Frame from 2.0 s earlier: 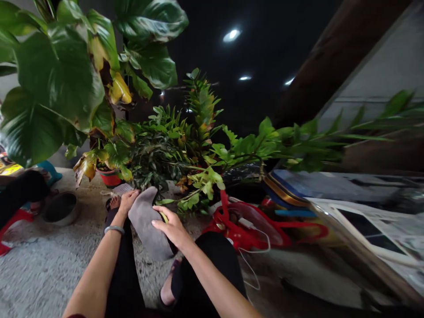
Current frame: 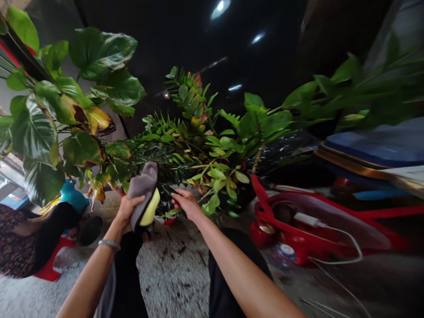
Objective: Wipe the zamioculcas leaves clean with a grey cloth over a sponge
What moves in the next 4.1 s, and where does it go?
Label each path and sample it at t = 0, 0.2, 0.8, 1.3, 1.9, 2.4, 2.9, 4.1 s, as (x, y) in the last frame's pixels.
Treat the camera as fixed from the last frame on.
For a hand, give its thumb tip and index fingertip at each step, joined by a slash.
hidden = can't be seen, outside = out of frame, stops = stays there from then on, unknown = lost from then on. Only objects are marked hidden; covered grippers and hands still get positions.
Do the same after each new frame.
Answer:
grey and yellow cleaning cloth: (144, 194) (153, 208) (156, 193) (156, 206) (139, 222) (139, 222) (145, 217) (153, 184)
left hand: (144, 198)/(142, 197) (146, 204)/(144, 199) (150, 193)/(146, 189) (151, 206)/(147, 201) (136, 219)/(132, 217) (137, 220)/(134, 219) (144, 217)/(140, 215) (150, 191)/(146, 188)
right hand: (167, 194)/(172, 198) (172, 199)/(175, 202) (176, 201)/(181, 204) (175, 202)/(181, 206) (174, 201)/(180, 203) (174, 196)/(180, 203) (173, 190)/(173, 190) (169, 199)/(173, 203)

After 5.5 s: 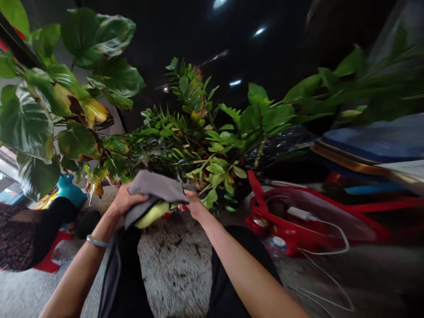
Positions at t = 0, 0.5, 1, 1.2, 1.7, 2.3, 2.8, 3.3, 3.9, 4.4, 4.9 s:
grey and yellow cleaning cloth: (154, 196) (143, 204) (137, 218) (119, 186) (132, 195) (136, 186) (150, 181) (154, 187) (147, 186) (145, 199) (143, 222)
left hand: (148, 196)/(144, 191) (136, 204)/(133, 200) (134, 216)/(130, 214) (118, 190)/(113, 187) (127, 198)/(125, 193) (132, 194)/(130, 187) (142, 185)/(139, 178) (150, 189)/(147, 181) (139, 190)/(135, 182) (136, 202)/(133, 193) (141, 219)/(137, 213)

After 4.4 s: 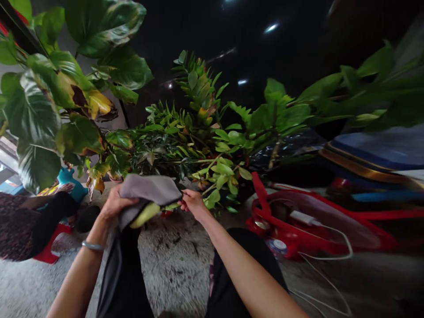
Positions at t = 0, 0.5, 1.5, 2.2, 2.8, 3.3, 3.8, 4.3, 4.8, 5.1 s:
grey and yellow cleaning cloth: (148, 197) (145, 220) (149, 217) (168, 198) (159, 197) (163, 200) (158, 203) (151, 201) (137, 193) (146, 206)
left hand: (139, 199)/(136, 190) (142, 216)/(138, 211) (152, 215)/(148, 207) (163, 197)/(158, 188) (153, 200)/(150, 190) (163, 200)/(159, 192) (158, 202)/(155, 193) (149, 201)/(145, 194) (138, 196)/(133, 193) (141, 212)/(138, 203)

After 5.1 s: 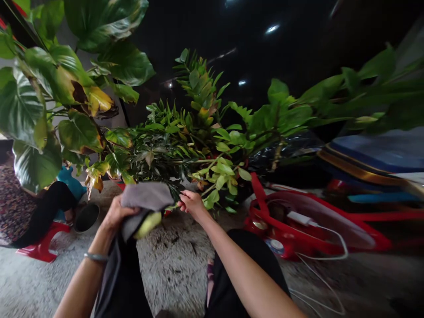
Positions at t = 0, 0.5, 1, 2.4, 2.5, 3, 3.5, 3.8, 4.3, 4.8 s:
grey and yellow cleaning cloth: (146, 205) (148, 221) (145, 217) (144, 138) (145, 137) (152, 168) (160, 201) (152, 193) (129, 183) (132, 164)
left hand: (140, 211)/(138, 202) (147, 216)/(142, 213) (144, 206)/(139, 204) (146, 151)/(137, 149) (146, 147)/(137, 146) (149, 172)/(143, 165) (153, 204)/(150, 194) (149, 200)/(143, 193) (132, 186)/(125, 185) (138, 170)/(130, 167)

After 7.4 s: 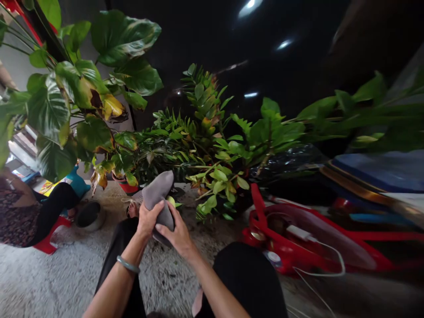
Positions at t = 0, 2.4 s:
grey and yellow cleaning cloth: (160, 203) (148, 192)
right hand: (160, 222)/(166, 200) (152, 203)/(148, 188)

